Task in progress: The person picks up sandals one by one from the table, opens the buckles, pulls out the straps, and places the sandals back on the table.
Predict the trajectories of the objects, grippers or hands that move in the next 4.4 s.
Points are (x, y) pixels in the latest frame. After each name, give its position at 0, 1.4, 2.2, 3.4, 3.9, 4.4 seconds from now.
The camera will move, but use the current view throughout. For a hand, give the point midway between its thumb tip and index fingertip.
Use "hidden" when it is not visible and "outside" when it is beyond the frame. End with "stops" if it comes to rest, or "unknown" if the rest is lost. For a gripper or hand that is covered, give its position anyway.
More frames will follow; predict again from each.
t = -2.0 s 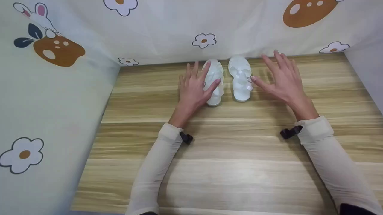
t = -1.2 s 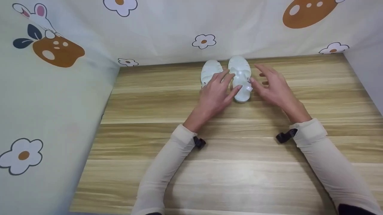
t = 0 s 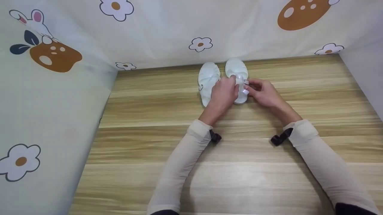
white buckle sandal: (238, 81) (239, 93) (238, 108) (239, 113) stops
left hand: (233, 86) (235, 101) (236, 109) (246, 120) stops
right hand: (241, 86) (244, 103) (245, 118) (251, 123) stops

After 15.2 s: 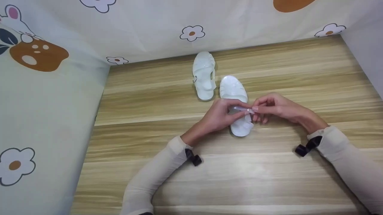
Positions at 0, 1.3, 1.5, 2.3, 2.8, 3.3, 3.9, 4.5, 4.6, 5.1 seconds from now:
left hand: (247, 112) (247, 112) (247, 112) (247, 112) (244, 111) (242, 111) (242, 111) (241, 110) (241, 107) (232, 108)

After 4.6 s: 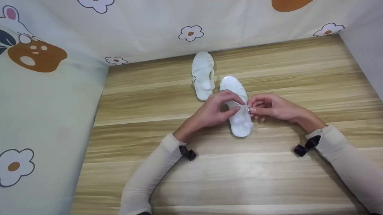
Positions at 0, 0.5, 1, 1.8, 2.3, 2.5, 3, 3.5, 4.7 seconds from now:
white buckle sandal: (237, 106) (237, 106) (237, 106) (236, 98) (235, 84) (235, 79) (234, 72) (233, 70) (232, 69)
left hand: (240, 107) (231, 109) (233, 111) (232, 102) (234, 89) (235, 82) (237, 75) (235, 71) (197, 65)
right hand: (248, 113) (245, 112) (244, 111) (241, 100) (240, 85) (240, 80) (239, 71) (236, 68) (212, 73)

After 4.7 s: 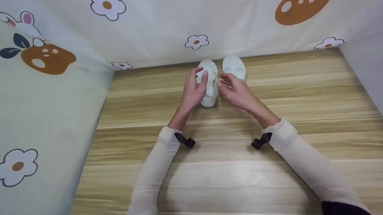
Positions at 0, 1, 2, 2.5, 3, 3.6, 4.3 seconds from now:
white buckle sandal: (208, 83) (207, 84) (214, 94) (217, 101) stops
left hand: (202, 72) (194, 83) (203, 98) (208, 107) (209, 108) (209, 110) (204, 111)
right hand: (216, 81) (208, 89) (219, 103) (224, 110) (223, 111) (210, 110) (211, 112)

